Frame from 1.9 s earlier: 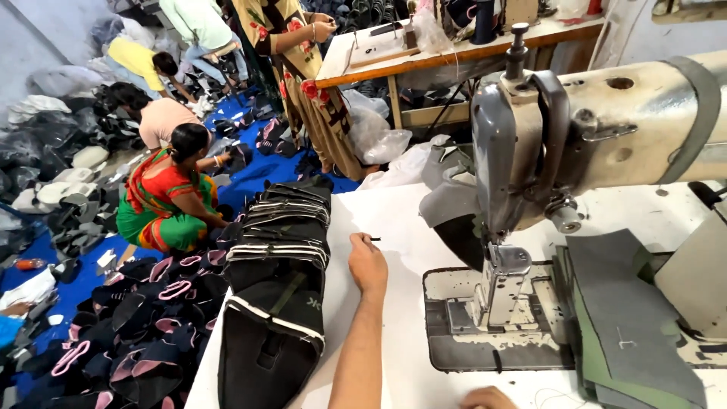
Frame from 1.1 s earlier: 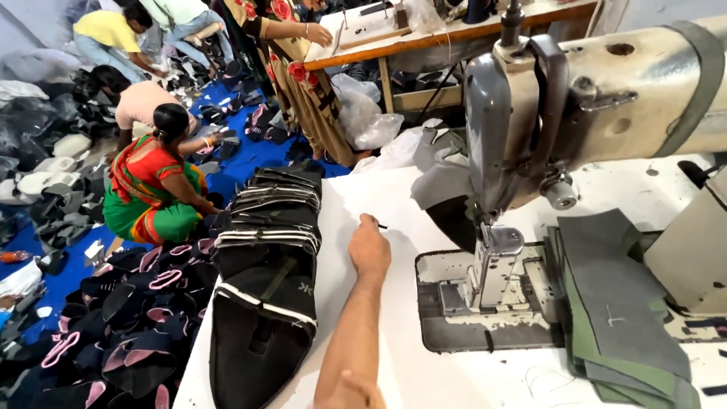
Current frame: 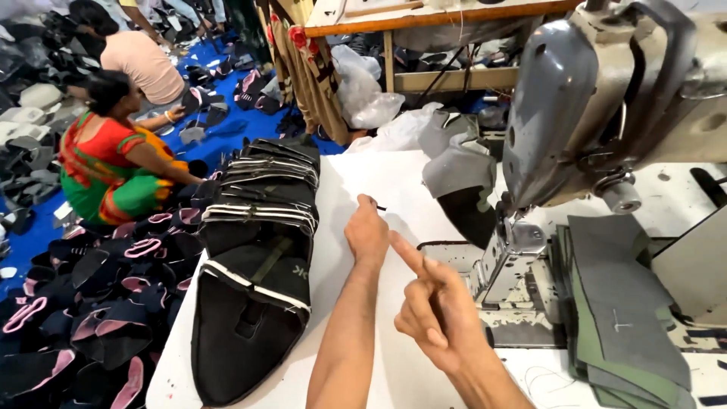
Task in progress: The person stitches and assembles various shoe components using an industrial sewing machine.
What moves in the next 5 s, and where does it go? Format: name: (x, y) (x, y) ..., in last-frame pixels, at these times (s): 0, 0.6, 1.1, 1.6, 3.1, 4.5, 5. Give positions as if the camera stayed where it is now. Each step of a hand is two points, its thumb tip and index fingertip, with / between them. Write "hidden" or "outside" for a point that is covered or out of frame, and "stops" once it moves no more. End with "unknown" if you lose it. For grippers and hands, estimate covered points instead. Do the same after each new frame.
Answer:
short black strip: (381, 208) (382, 208) (382, 207) (382, 208) (355, 197) stops
left hand: (374, 205)/(371, 204) (373, 203)/(372, 205) (374, 205)/(372, 205) (374, 204)/(372, 204) (434, 238)/(418, 162) (430, 242)/(435, 188) (421, 233)/(439, 184)
right hand: (437, 257)/(391, 239) (413, 216)/(382, 191) (415, 194)/(390, 175) (422, 172)/(419, 141) (452, 195)/(463, 147) (473, 200)/(472, 135) (469, 215)/(473, 136)

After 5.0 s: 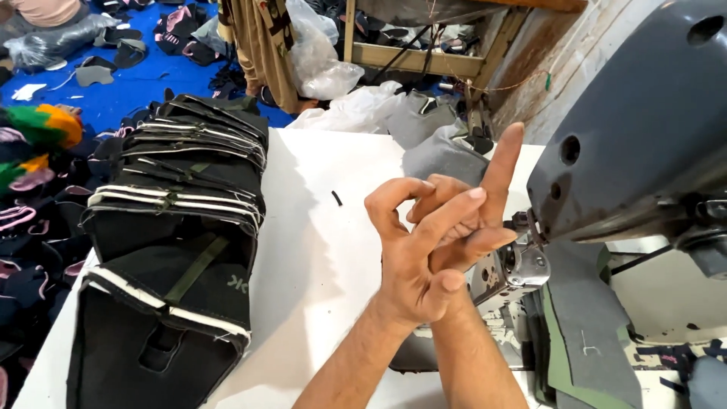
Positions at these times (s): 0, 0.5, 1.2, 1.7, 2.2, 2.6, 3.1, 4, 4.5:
short black strip: (336, 198) (336, 198) (336, 198) (336, 198) (365, 254) (386, 295) (432, 366) outside outside
left hand: (452, 274)/(469, 196) (464, 277)/(471, 192) (471, 278)/(481, 202) (353, 191)/(328, 178) (346, 206)/(342, 203) (353, 278)/(354, 263) outside outside outside
right hand: (512, 248)/(509, 133) (501, 254)/(507, 131) (491, 249)/(507, 135) (421, 372)/(414, 366) unknown

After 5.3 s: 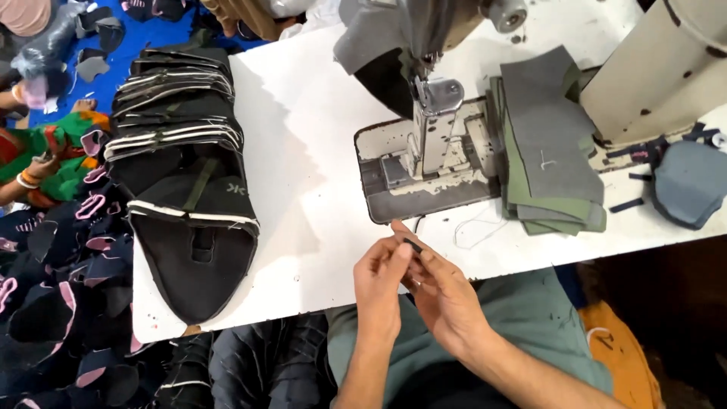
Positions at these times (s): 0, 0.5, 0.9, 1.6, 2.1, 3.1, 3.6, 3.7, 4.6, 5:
short black strip: (412, 245) (412, 243) (412, 237) (409, 240) (410, 243) (417, 244) (461, 228) (460, 225) hidden hidden
left hand: (400, 246)/(412, 249) (403, 237)/(408, 242) (396, 234)/(408, 245) (408, 241)/(413, 241) (404, 243)/(412, 244) (365, 235)/(383, 239) (410, 222)/(404, 221) (414, 226)/(407, 225) (434, 242)/(431, 232) (282, 245)/(262, 238)
right hand: (428, 251)/(400, 234) (445, 238)/(397, 227) (445, 232)/(396, 223) (447, 238)/(397, 228) (448, 239)/(399, 231) (446, 235)/(403, 231) (471, 226)/(454, 214) (474, 226)/(455, 211) (659, 169)/(657, 159) (521, 210)/(524, 190)

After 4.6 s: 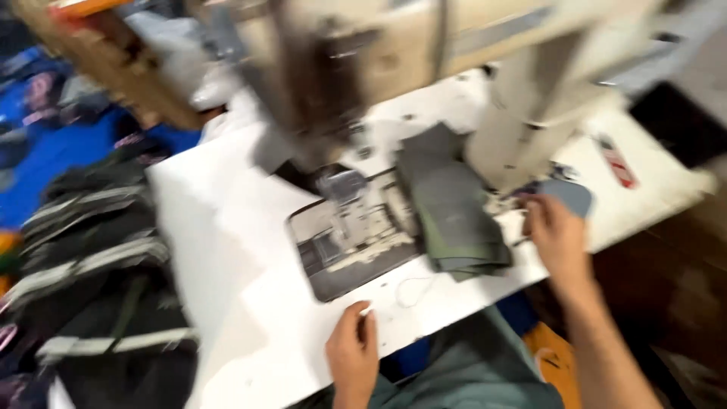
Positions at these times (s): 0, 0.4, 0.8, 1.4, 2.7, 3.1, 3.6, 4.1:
black shoe upper: (119, 364) (119, 364) (116, 357) hidden (285, 282) (298, 280) (287, 257) (265, 150)
gray fabric panel: (452, 193) (452, 193) (452, 193) (452, 193) (325, 377) (340, 378) (335, 336) (312, 251)
left hand: (369, 316)/(364, 306) (214, 362)/(191, 361) (112, 328)/(94, 345) unknown
right hand: (527, 212)/(524, 203) (435, 269)/(432, 250) outside/(350, 407) (404, 236)/(396, 209) (338, 370)/(326, 326) (358, 360)/(335, 328) (343, 296)/(334, 293) (324, 194)/(329, 159)

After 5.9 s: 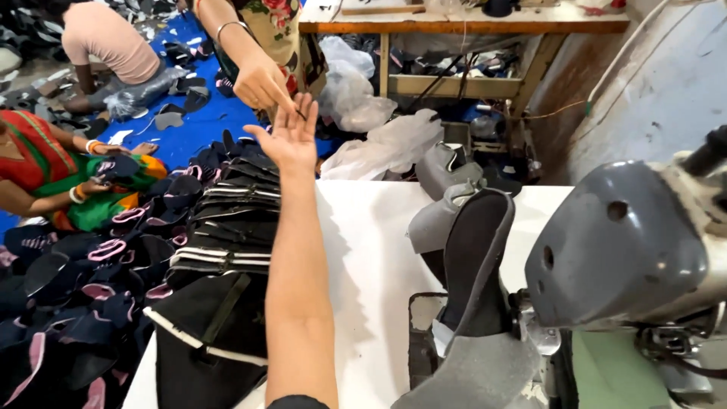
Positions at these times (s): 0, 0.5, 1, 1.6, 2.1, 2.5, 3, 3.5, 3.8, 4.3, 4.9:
bunch of black strips: hidden (293, 129) (324, 246) outside outside outside outside outside stops
left hand: (243, 126)/(289, 102) (241, 131)/(290, 96) (256, 240)/(330, 199) outside outside outside outside outside outside outside outside

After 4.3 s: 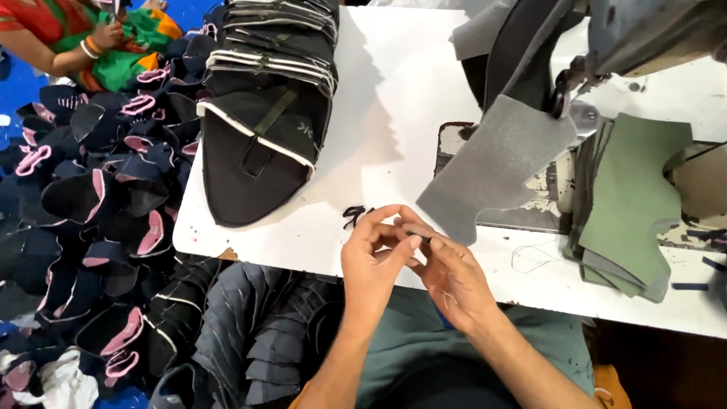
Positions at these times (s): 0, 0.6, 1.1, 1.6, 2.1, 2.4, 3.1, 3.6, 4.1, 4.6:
bunch of black strips: (354, 216) (354, 216) (354, 216) (354, 216) (354, 216) (354, 216) (354, 216) (368, 212) (378, 156) outside
short black strip: (418, 236) (420, 239) (424, 245) (444, 250) (449, 253) (445, 252) hidden hidden hidden hidden
left hand: (415, 239)/(400, 211) (411, 237)/(409, 224) (409, 244)/(409, 227) (438, 258)/(437, 251) (441, 261)/(443, 255) (433, 260)/(429, 248) (345, 221)/(343, 219) (377, 222)/(364, 200) (380, 158)/(376, 153) outside
right hand: (437, 241)/(407, 229) (437, 242)/(410, 230) (481, 228)/(409, 235) (452, 253)/(450, 251) (455, 263)/(455, 249) (460, 260)/(460, 252) (431, 261)/(430, 264) (480, 262)/(473, 262) (495, 245)/(492, 241) (494, 237)/(491, 241)

